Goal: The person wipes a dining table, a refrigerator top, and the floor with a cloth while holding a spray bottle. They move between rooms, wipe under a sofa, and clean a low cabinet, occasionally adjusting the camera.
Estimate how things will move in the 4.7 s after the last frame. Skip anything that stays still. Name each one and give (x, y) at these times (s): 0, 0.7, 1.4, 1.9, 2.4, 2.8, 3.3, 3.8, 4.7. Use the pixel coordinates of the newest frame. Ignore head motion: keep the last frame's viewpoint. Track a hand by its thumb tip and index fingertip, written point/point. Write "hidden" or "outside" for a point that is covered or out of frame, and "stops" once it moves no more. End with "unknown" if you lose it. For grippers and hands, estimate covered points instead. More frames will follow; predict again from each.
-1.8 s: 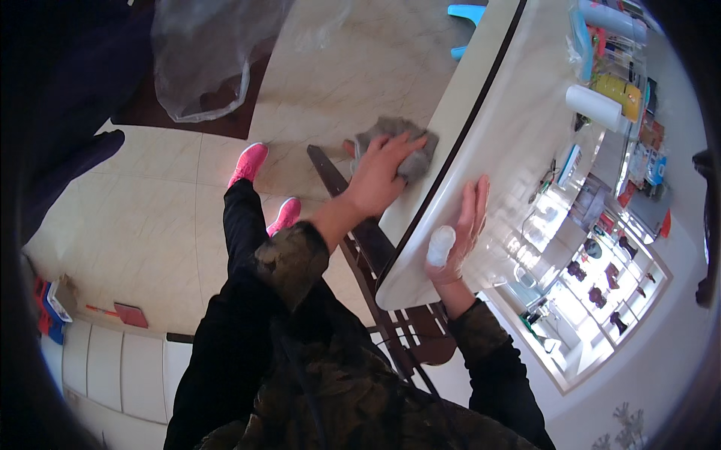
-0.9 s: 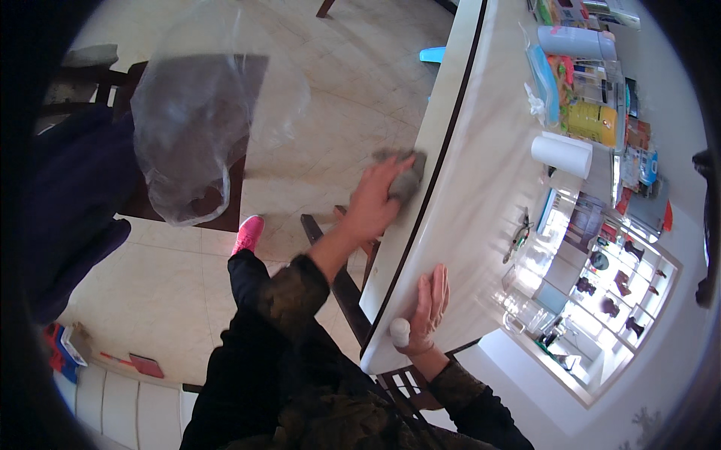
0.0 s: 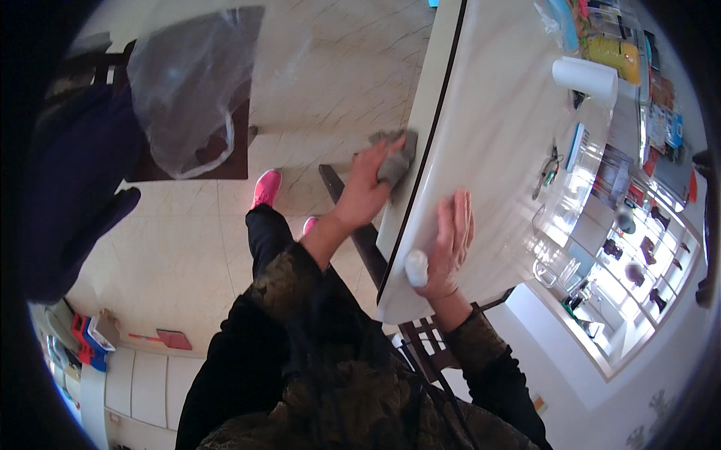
grey cleaning cloth: (394, 157) (346, 231) (333, 201) (330, 188) (354, 234) (362, 226) (355, 210) (325, 206) (374, 186)
left hand: (382, 185)/(397, 140) (350, 256)/(366, 231) (337, 220)/(356, 205) (335, 201)/(347, 196) (354, 260)/(374, 241) (361, 246)/(372, 229) (355, 219)/(351, 194) (317, 222)/(316, 208) (385, 202)/(373, 183)
right hand: (409, 253)/(446, 201) (412, 243)/(449, 194) (431, 235)/(458, 210) (474, 257)/(491, 238) (408, 246)/(455, 204) (421, 240)/(450, 194) (421, 236)/(448, 192) (421, 231)/(448, 190) (415, 227)/(449, 190)

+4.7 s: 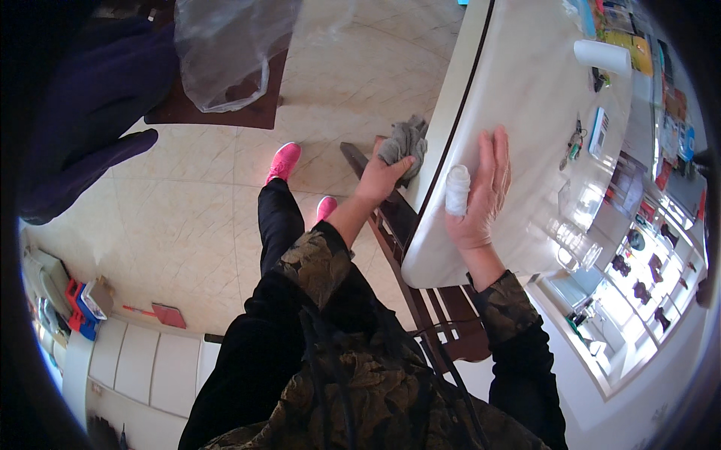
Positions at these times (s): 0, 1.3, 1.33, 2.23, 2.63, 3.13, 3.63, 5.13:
grey cleaning cloth: (403, 146) (369, 179) (368, 178) (425, 357) (443, 383) (445, 397) (461, 410) (559, 334)
left hand: (414, 162)/(402, 146) (380, 205)/(369, 171) (377, 205)/(367, 171) (404, 361)/(433, 353) (430, 379)/(457, 363) (462, 393)/(463, 385) (467, 408)/(473, 403) (564, 318)/(556, 312)
right hand: (452, 168)/(487, 133) (436, 171)/(473, 136) (435, 170)/(472, 135) (468, 366)/(449, 332) (455, 404)/(453, 376) (438, 418)/(444, 397) (448, 410)/(446, 396) (561, 352)/(563, 343)

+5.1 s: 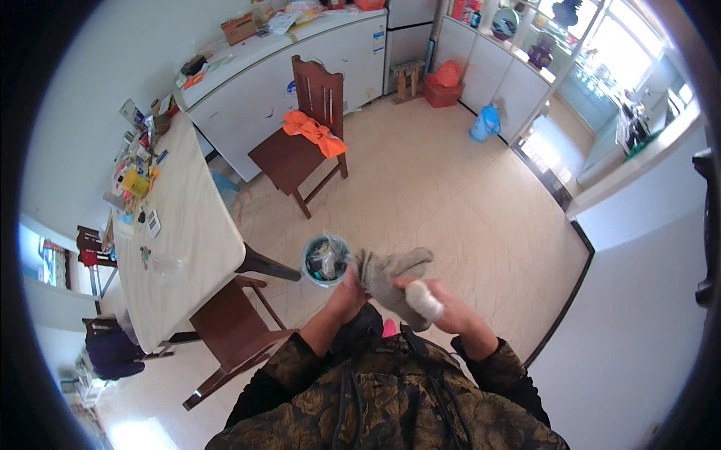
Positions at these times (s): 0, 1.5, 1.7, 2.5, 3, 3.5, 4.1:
grey cleaning cloth: (390, 281) (374, 106) (349, 122) (320, 168) (304, 133) (300, 117) (295, 117)
small orange hoodie: (314, 133) (314, 133) (314, 133) (306, 128) (288, 58) (286, 23) (311, 91)
left hand: (352, 260)/(375, 262) (363, 118)/(352, 112) (350, 132)/(345, 132) (319, 169)/(320, 174) (304, 136)/(302, 142) (297, 119)/(296, 124) (293, 118)/(292, 123)
right hand: (407, 300)/(395, 283) (382, 82)/(373, 95) (354, 107)/(351, 109) (303, 139)/(310, 142) (310, 32)/(301, 40) outside (350, 71)/(350, 78)

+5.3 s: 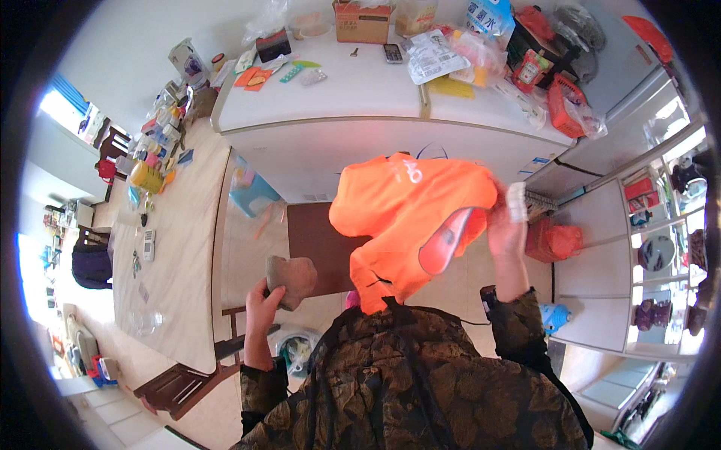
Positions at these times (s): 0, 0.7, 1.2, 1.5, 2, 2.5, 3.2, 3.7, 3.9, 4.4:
grey cleaning cloth: (292, 279) (226, 312) (201, 345) (196, 325) (196, 277) (231, 253) (435, 105) (441, 108) (472, 119) (442, 110)
left hand: (281, 289)/(281, 282) (216, 321)/(219, 318) (214, 342)/(206, 344) (213, 324)/(203, 322) (214, 279)/(202, 267) (234, 248)/(225, 236) (430, 114)/(431, 98) (458, 117)/(455, 104) (482, 130)/(480, 117) (446, 99)/(437, 90)
right hand: (519, 192)/(490, 180) (483, 229)/(476, 229) (377, 239)/(370, 237) (349, 253)/(342, 252) (365, 274)/(365, 269) (413, 287)/(408, 280) (536, 321)/(522, 320) (551, 305)/(536, 306) (555, 287)/(541, 288) (563, 284)/(551, 284)

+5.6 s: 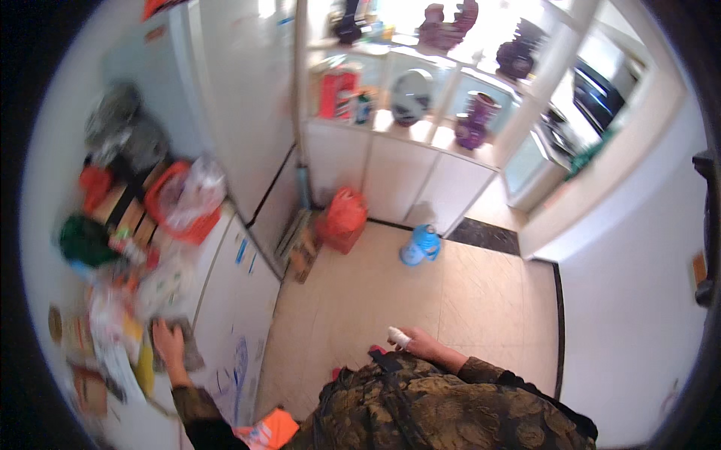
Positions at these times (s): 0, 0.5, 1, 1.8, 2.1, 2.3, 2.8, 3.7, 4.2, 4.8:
grey cleaning cloth: (176, 343) (178, 342) (179, 400) outside outside outside outside hidden hidden outside
left hand: (176, 327)/(165, 318) (175, 335)/(167, 323) (167, 394)/(155, 387) outside outside outside outside unknown
right hand: (391, 336)/(389, 337) (383, 338)/(384, 342) (400, 335)/(399, 335) (406, 353)/(403, 355) (388, 402)/(395, 401) (395, 449)/(401, 443) outside unknown

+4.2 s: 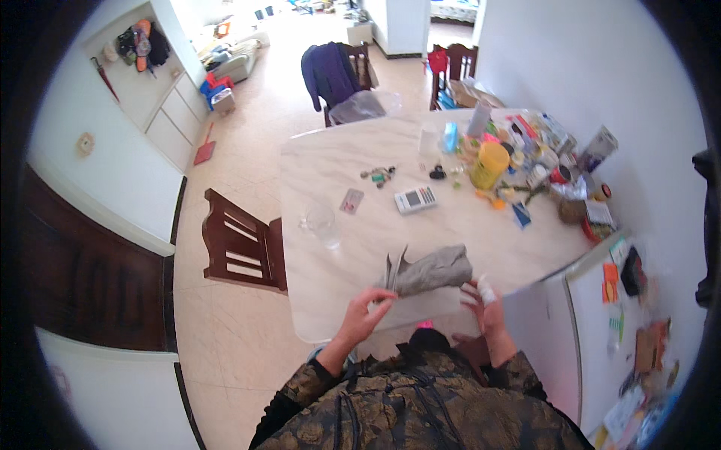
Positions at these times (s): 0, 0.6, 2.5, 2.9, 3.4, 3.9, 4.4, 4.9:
grey cleaning cloth: (428, 271) (415, 274) (510, 258) (454, 229) (381, 298) (311, 295) (338, 323) (294, 430)
left hand: (388, 304)/(391, 298) (423, 306)/(423, 276) (505, 289)/(516, 268) (457, 266)/(461, 244) (393, 331)/(392, 309) (334, 324)/(323, 308) (348, 352)/(347, 339) (287, 435)/(285, 424)
right hand: (484, 285)/(472, 281) (439, 300)/(434, 282) (513, 287)/(520, 272) (468, 258)/(466, 242) (411, 330)/(397, 310) (350, 315)/(325, 302) (363, 347)/(347, 337) (284, 423)/(291, 425)

